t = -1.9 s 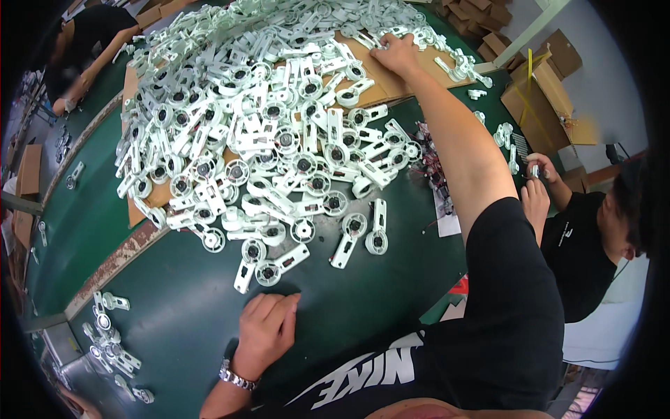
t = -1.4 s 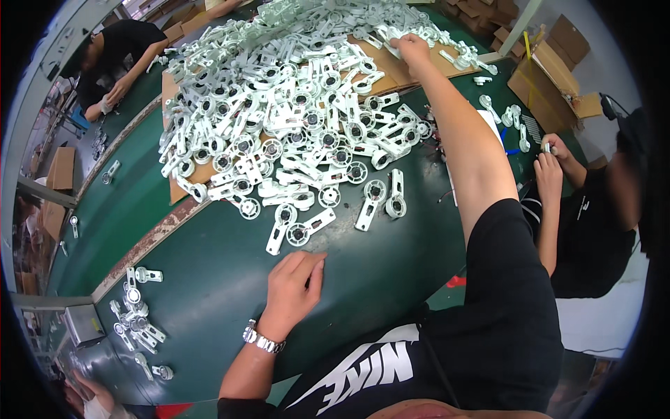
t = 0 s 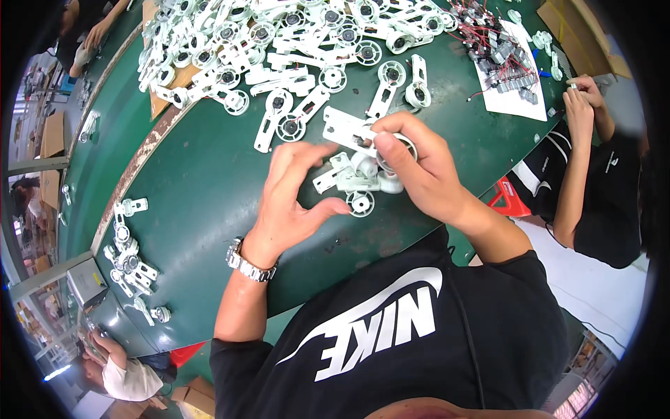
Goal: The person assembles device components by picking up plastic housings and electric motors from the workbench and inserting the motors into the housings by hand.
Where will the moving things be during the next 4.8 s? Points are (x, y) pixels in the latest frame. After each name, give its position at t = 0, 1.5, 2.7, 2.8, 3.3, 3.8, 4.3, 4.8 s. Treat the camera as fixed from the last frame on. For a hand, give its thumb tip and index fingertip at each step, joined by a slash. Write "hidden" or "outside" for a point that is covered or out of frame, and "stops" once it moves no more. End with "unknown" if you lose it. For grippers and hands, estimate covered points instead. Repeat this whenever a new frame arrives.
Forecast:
bunch of white plastic housings: (354, 178) (351, 203) stops
white plastic housing: (364, 138) (289, 145) (277, 132) (280, 135) (288, 139) stops
left hand: (350, 203)/(329, 150) (282, 150)/(286, 122) (265, 138)/(274, 119) (268, 140)/(276, 123) (283, 147)/(282, 136) (287, 147)/(285, 138) (290, 152)/(283, 139) (284, 153)/(275, 141)
right hand: (377, 145)/(371, 142) (482, 100)/(486, 96) (332, 144)/(317, 128) (333, 146)/(321, 130) (335, 144)/(327, 136) (338, 151)/(326, 141) (335, 152)/(317, 134) (333, 144)/(298, 93)

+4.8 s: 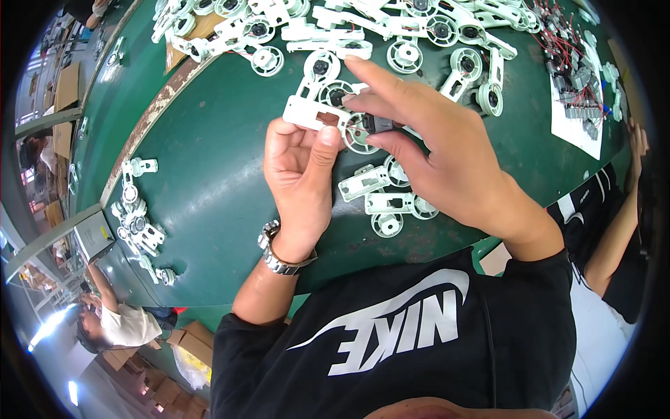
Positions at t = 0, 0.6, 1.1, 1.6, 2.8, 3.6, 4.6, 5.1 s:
white plastic housing: (333, 122) (330, 121) (317, 127) (327, 148) (334, 143) outside hidden hidden
small motor with wires: (378, 123) (372, 125) (354, 127) (362, 143) (365, 130) hidden hidden hidden
left hand: (323, 134)/(314, 118) (338, 136)/(315, 121) (320, 142)/(293, 127) (338, 164)/(308, 150) (338, 161)/(310, 148) (311, 133)/(321, 130) (318, 137)/(322, 127) (320, 142)/(324, 133)
right hand: (386, 135)/(354, 66) (374, 143)/(365, 113) (360, 150)/(362, 112) (363, 155)/(346, 122) (361, 148)/(354, 113) outside (339, 156)/(330, 145) (339, 164)/(332, 150)

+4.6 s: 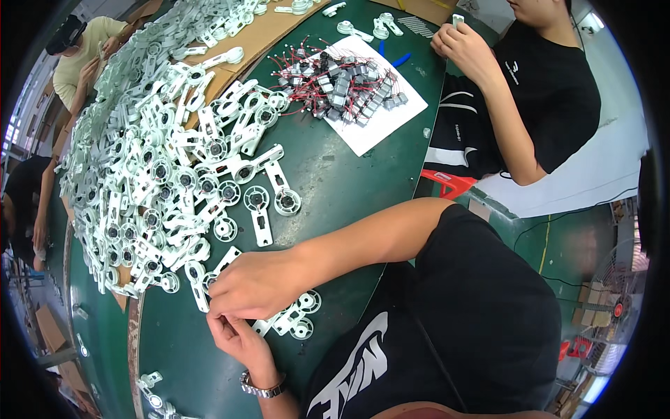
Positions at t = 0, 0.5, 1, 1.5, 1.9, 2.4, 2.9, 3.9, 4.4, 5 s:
white plastic housing: (268, 322) (268, 322) (268, 322) (269, 315) (281, 313) (260, 316) (244, 311) (236, 306) (229, 305) (223, 297)
small motor with wires: hidden hidden hidden hidden hidden hidden hidden (403, 98) (396, 80) (339, 157)
left hand: (225, 309)/(225, 300) (229, 310)/(229, 303) (283, 321)/(246, 298) (278, 314)/(258, 303) (278, 311)/(261, 307) (263, 312)/(252, 307) (239, 309)/(234, 308) (225, 309)/(225, 304) (216, 310)/(216, 301) (221, 304)/(213, 290)
right hand: (235, 315)/(227, 313) (241, 319)/(230, 314) (231, 308)/(233, 293) (232, 307)/(238, 292) (235, 303)/(238, 291) (233, 303)/(240, 288) (211, 219)/(208, 213) (389, 97)/(405, 90) (397, 76)/(397, 87) (291, 183)/(280, 171)

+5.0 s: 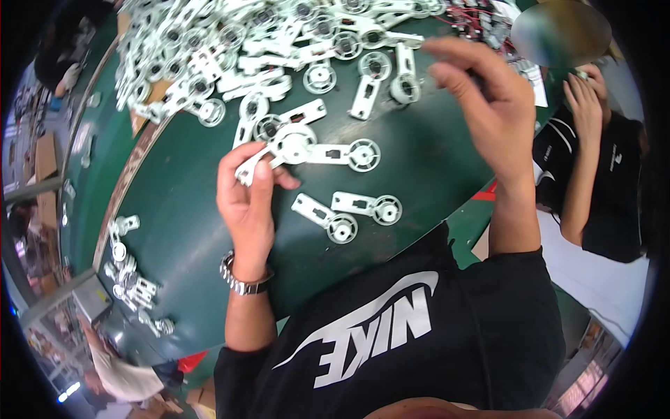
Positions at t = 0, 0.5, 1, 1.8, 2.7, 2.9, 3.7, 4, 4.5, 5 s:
white plastic housing: (276, 153) (271, 154) (268, 161) (269, 161) (269, 163) (267, 164) (253, 154) (273, 163) (258, 161) (277, 168)
small motor with wires: (473, 86) (351, 139) hidden hidden hidden hidden hidden (294, 149) (287, 139) (304, 138)
left hand: (262, 164)/(259, 144) (255, 164)/(267, 157) (229, 162)/(263, 164) (235, 162)/(268, 164) (237, 160)/(271, 164) (240, 160)/(272, 165) (233, 152)/(261, 154) (252, 166)/(274, 166) (236, 165)/(262, 165) (240, 166)/(256, 171)
right hand: (442, 70)/(437, 53) (317, 140)/(322, 129) (308, 158)/(308, 151) (308, 154)/(308, 147) (307, 159)/(298, 154) (302, 162)/(295, 157) (311, 141)/(274, 136) (303, 167)/(280, 139) (300, 151)/(279, 123) (303, 160)/(290, 143)

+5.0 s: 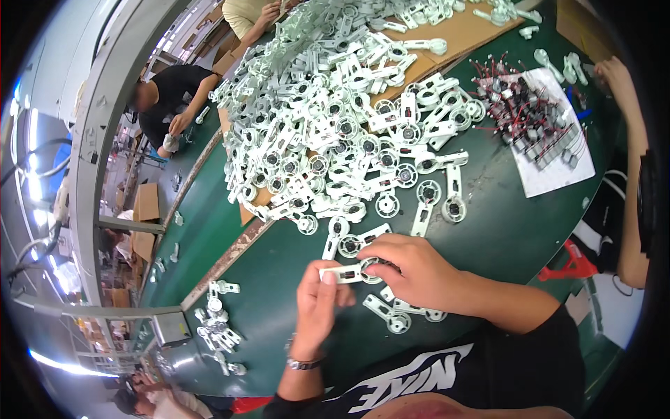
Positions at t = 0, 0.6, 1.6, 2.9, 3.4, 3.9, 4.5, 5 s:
white plastic housing: (353, 273) (349, 266) hidden (349, 262) (350, 257) (351, 260) (350, 253) (352, 253)
small motor with wires: (373, 253) (388, 255) hidden (388, 250) (390, 245) stops
left hand: (327, 270)/(339, 272) outside/(106, 311) (200, 383)/(170, 253) (282, 338)/(220, 206) (329, 318)/(260, 192) (368, 305)/(255, 168) (311, 248)/(297, 218) (354, 265)/(354, 243)
right hand: (372, 269)/(364, 257) (364, 265)/(356, 250) (369, 263)/(360, 249) (369, 260)/(361, 248) (369, 258)/(362, 246) (368, 261)/(362, 248) (369, 255)/(363, 241) (374, 250)/(364, 236)

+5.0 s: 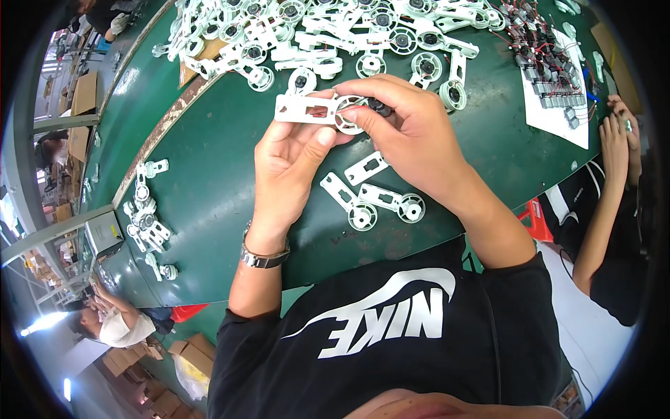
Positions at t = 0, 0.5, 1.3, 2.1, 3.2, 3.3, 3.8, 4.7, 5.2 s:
white plastic housing: (321, 111) (304, 115) (306, 118) (308, 124) (303, 125) (304, 125) (308, 130) (188, 100) (206, 95)
small motor with wires: (378, 106) (351, 104) (335, 119) (334, 123) (331, 118) (333, 119) (335, 119) hidden hidden
left hand: (322, 126)/(326, 100) (305, 125)/(304, 112) (318, 132)/(316, 117) (318, 143)/(310, 123) (304, 140)/(304, 120) (305, 142)/(304, 122) (315, 149)/(310, 125) (191, 115)/(180, 104) (203, 111)/(196, 94)
right hand: (354, 111)/(343, 91) (356, 118)/(349, 88) (348, 130)/(340, 110) (334, 136)/(333, 111) (335, 121)/(321, 105) (336, 128)/(322, 104) (333, 133)/(327, 105) (325, 125)/(318, 115) (318, 131)/(314, 128)

